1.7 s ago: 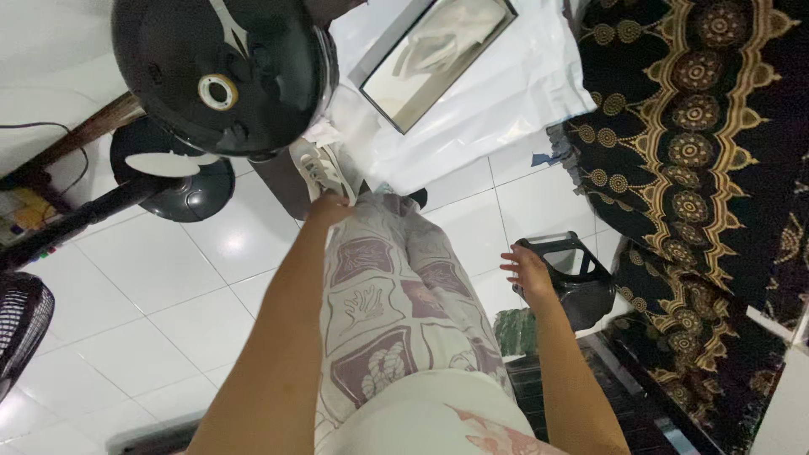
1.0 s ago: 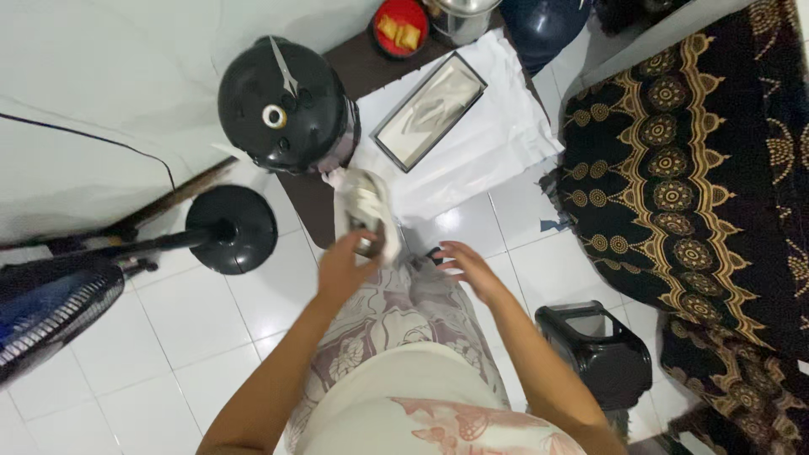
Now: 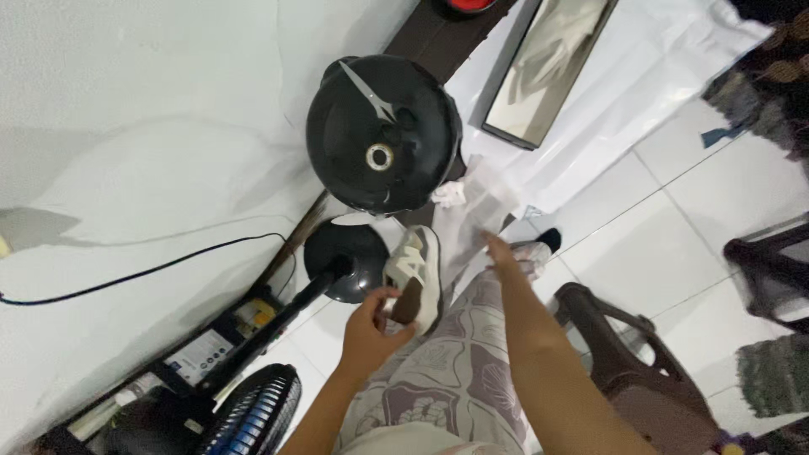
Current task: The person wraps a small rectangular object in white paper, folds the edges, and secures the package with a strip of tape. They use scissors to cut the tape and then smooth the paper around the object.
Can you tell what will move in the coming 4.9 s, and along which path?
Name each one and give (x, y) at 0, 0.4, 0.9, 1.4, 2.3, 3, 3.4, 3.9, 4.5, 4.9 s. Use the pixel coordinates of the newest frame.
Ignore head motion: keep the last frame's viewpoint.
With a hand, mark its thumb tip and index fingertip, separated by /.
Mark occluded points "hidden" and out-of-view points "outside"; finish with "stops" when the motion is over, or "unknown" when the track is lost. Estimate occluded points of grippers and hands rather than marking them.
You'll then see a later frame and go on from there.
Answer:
white sneaker with brown heel: (413, 276) (398, 286) (403, 302) hidden hidden outside outside outside outside outside
thin white wrapping bag: (478, 217) (486, 228) (559, 237) (556, 443) outside outside outside outside outside outside
left hand: (414, 326)/(397, 291) (403, 332)/(389, 296) (406, 329)/(405, 281) (455, 276)/(495, 273) (690, 337)/(690, 316) (777, 367)/(777, 337) outside outside outside outside
right hand: (481, 231)/(482, 232) (517, 215)/(508, 209) (671, 282)/(625, 246) (655, 385)/(641, 393) outside outside outside outside outside outside

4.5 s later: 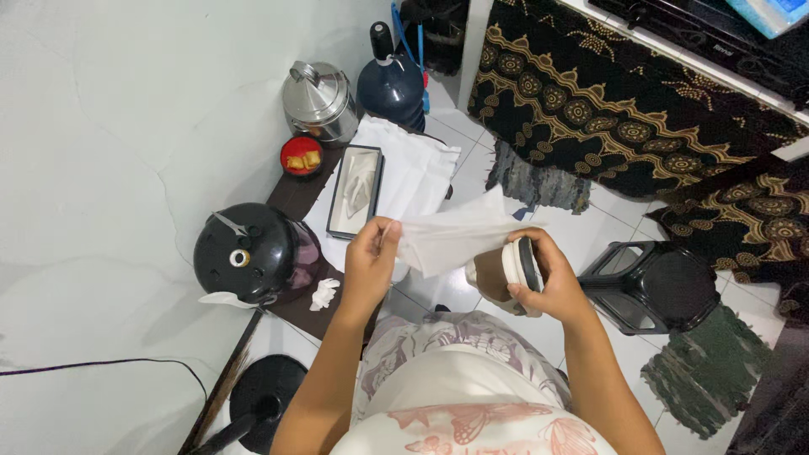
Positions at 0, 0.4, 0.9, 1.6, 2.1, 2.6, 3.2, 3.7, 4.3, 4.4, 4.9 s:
white sneaker with brown heel: (506, 270) (499, 276) (598, 272) (506, 268) (465, 273) (476, 225) (475, 219) (546, 204) (488, 244) (488, 241) (576, 174)
thin white wrapping bag: (455, 236) (464, 247) (460, 238) (461, 264) (453, 266) (467, 219) (487, 190) (537, 216) (513, 235) (507, 234) (551, 193)
left hand: (399, 225)/(400, 237) (413, 249)/(423, 241) (428, 268)/(419, 222) (448, 296)/(460, 224) (446, 296)/(457, 231) (502, 323)/(525, 289) (484, 276)/(480, 257) (500, 317)/(484, 306) (417, 233)/(411, 212) (403, 227)/(406, 225) (505, 323)/(483, 282)
right hand: (513, 289)/(513, 240) (506, 295)/(511, 242) (635, 263)/(622, 225) (516, 298)/(551, 247) (466, 301)/(482, 256) (523, 252)/(507, 239) (532, 242)/(493, 239) (545, 261)/(519, 243) (561, 286)/(528, 268) (560, 288)/(528, 270) (559, 258)/(529, 241)

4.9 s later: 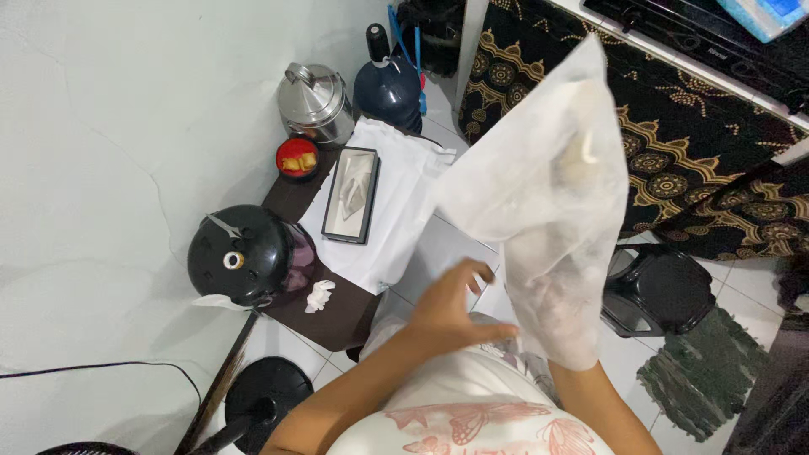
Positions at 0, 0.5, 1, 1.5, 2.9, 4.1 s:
white sneaker with brown heel: (575, 177) (567, 185) (499, 225) hidden hidden hidden
thin white wrapping bag: (550, 196) (556, 216) (507, 250) (419, 258) (487, 254) (500, 240)
left hand: (506, 326)/(483, 284) (531, 355)/(501, 354) (471, 293)/(467, 295) (350, 230)/(367, 244) (423, 283)/(428, 209) (434, 314)/(426, 229)
right hand: (558, 261)/(529, 244) (558, 251)/(528, 236) (513, 278)/(495, 269) (479, 302)/(479, 291) (522, 256)/(499, 218) (533, 260)/(500, 239)

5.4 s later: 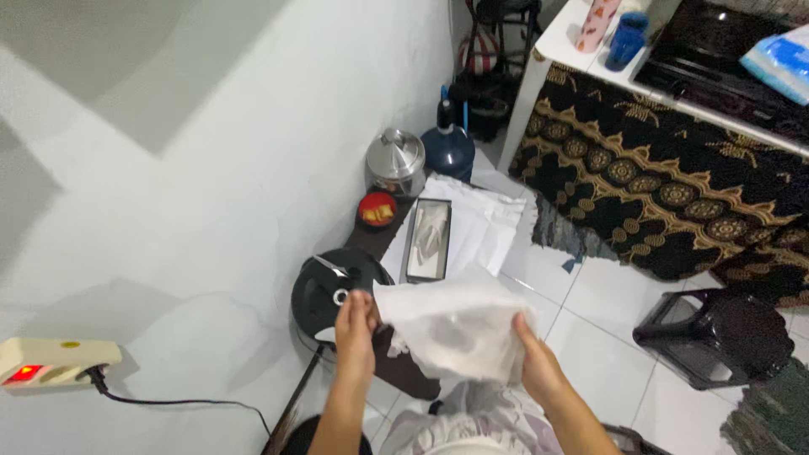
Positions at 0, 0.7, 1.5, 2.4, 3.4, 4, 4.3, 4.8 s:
thin white wrapping bag: (455, 326) (553, 249) (608, 212) (672, 228) (712, 231) (682, 230) (683, 228) (700, 216)
left hand: (358, 296)/(375, 302) (517, 224)/(505, 201) (550, 203)/(542, 188) (770, 258)/(806, 220) outside outside outside (787, 190)/(778, 101)
right hand: (523, 319)/(500, 322) (609, 263)/(590, 263) (687, 221)/(667, 225) (762, 210)/(747, 214) (775, 227)/(749, 232) (765, 230)/(744, 241) (763, 219)/(749, 223) (749, 213)/(735, 212)

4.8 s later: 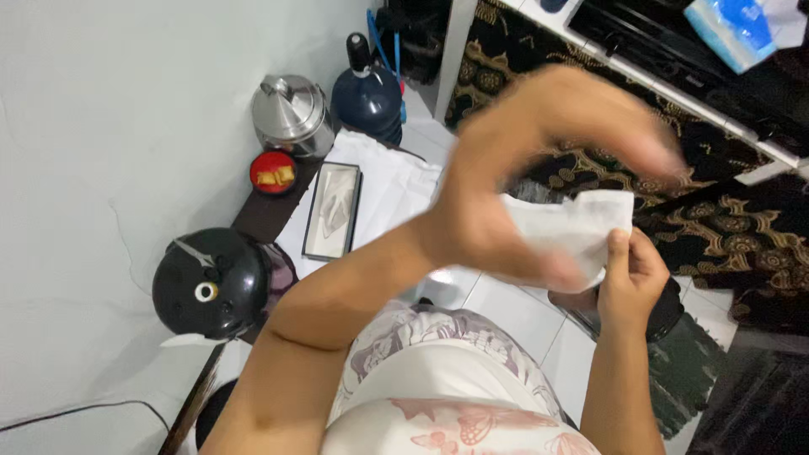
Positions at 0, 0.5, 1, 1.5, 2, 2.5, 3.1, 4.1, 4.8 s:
white sneaker with brown heel: hidden hidden hidden (383, 337) (396, 344) (374, 324) (358, 331) (313, 243) (257, 251)
thin white wrapping bag: (575, 231) (480, 246) (414, 296) (398, 315) (397, 297) (372, 286) (362, 294) (336, 210) (260, 220)
left hand: (590, 281)/(616, 145) (436, 291)/(418, 242) (346, 298)/(354, 280) (323, 308)/(341, 307) (227, 443)/(296, 327) (346, 374)/(356, 342) (342, 382)/(296, 327) (312, 259)/(308, 225) (267, 252)/(251, 249)
right hand: (619, 235)/(609, 229) (550, 235)/(543, 229) (511, 316)/(493, 296) (444, 348)/(442, 337) (467, 311)/(439, 274) (433, 289)/(398, 272) (420, 291)/(385, 274) (483, 107)/(476, 98) outside

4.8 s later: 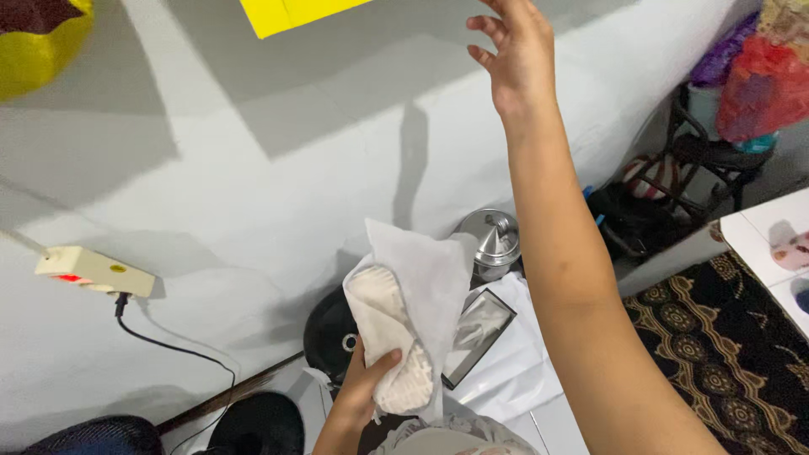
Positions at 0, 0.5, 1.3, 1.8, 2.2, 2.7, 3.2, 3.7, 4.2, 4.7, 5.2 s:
white sneaker with brown heel: (388, 336) (401, 341) (363, 278) (368, 283) (389, 295) (384, 346) (387, 406) (411, 418) (408, 350) (422, 322) (426, 318)
thin white wrapping bag: (407, 313) (415, 314) (353, 244) (358, 243) (382, 254) (385, 294) (399, 370) (426, 381) (441, 322) (453, 295) (434, 300)
left hand: (398, 351)/(382, 325) (407, 352)/(390, 321) (384, 313)/(321, 272) (391, 319)/(322, 282) (404, 337)/(342, 285) (399, 395)/(333, 335) (388, 451)/(358, 368) outside/(384, 370) (392, 396)/(418, 346) (407, 370)/(416, 307) (424, 323)/(412, 296)
right hand: outside (495, 10)/(486, 30) (409, 323)/(407, 322) (403, 320)/(402, 313) (416, 337)/(419, 334) (411, 393)/(417, 389) (402, 450)/(423, 423) (450, 426)/(443, 381) (495, 313)/(480, 299) (517, 313)/(542, 297) (427, 340)/(426, 333)

